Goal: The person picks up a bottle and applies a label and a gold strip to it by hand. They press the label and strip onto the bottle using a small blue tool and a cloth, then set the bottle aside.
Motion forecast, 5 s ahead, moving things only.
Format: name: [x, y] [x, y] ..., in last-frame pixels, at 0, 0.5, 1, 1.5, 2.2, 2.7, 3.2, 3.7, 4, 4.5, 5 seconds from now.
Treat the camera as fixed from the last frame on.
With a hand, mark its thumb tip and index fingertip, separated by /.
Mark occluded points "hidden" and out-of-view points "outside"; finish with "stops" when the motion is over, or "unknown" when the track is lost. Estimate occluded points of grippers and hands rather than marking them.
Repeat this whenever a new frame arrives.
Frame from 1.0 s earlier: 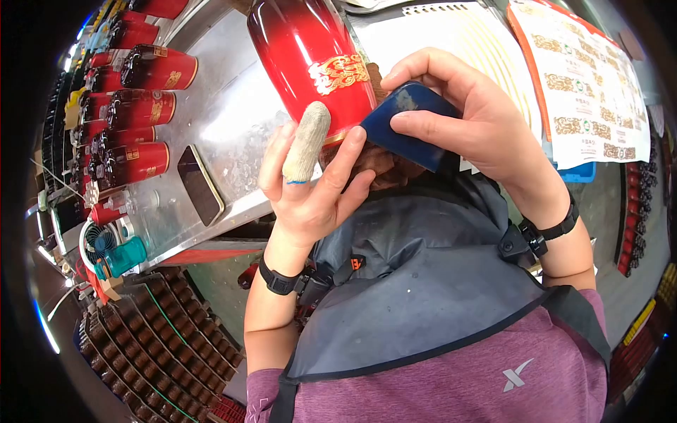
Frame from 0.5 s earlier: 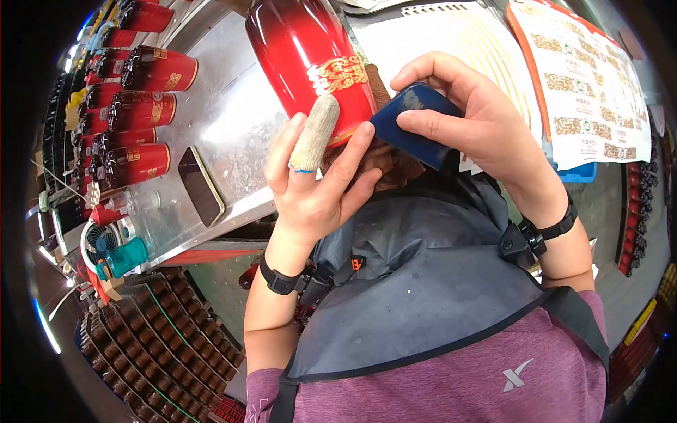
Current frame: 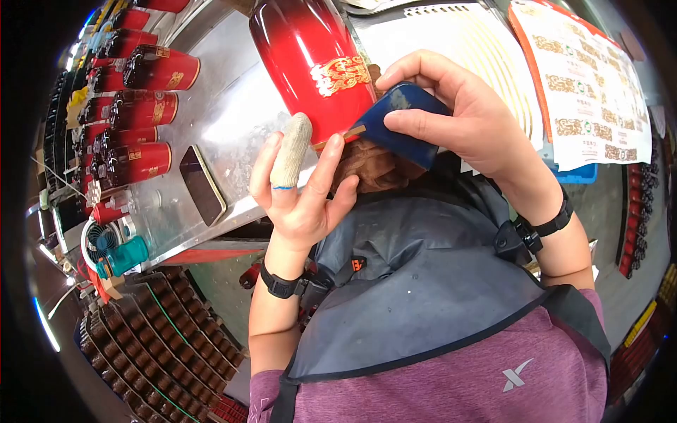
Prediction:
small blue squeegee: [403, 124] [407, 126] [411, 121] [413, 122] [417, 126] stops
left hand: [351, 174]/[339, 142] [360, 168]/[344, 132] [362, 175]/[345, 137] [361, 166]/[355, 133] [367, 166]/[364, 133] [359, 168]/[346, 134] [369, 167]/[357, 129] [369, 166]/[358, 130] [366, 165]/[361, 134] [373, 166]/[364, 131] [363, 166]/[355, 133]
right hand: [392, 122]/[380, 87] [393, 125]/[381, 88] [402, 115]/[394, 84] [402, 114]/[395, 86] [406, 123]/[397, 89] stops

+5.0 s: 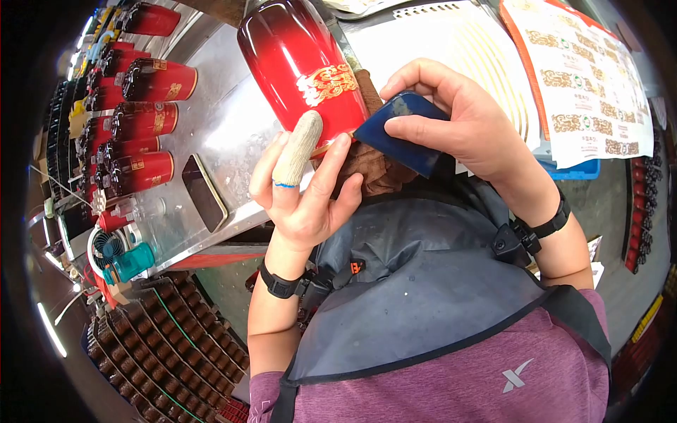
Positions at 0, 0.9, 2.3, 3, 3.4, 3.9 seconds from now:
small blue squeegee: [404, 132] [418, 155] [399, 128] [407, 127] stops
left hand: [354, 172]/[343, 140] [334, 183]/[337, 157] [351, 172]/[347, 140] [347, 176]/[336, 145] [358, 172]/[351, 141] [344, 177]/[334, 147]
right hand: [393, 130]/[385, 98] [370, 122]/[375, 111] [382, 123]/[379, 101] [389, 116]/[390, 98] [384, 122]/[382, 99] [388, 117]/[389, 99]

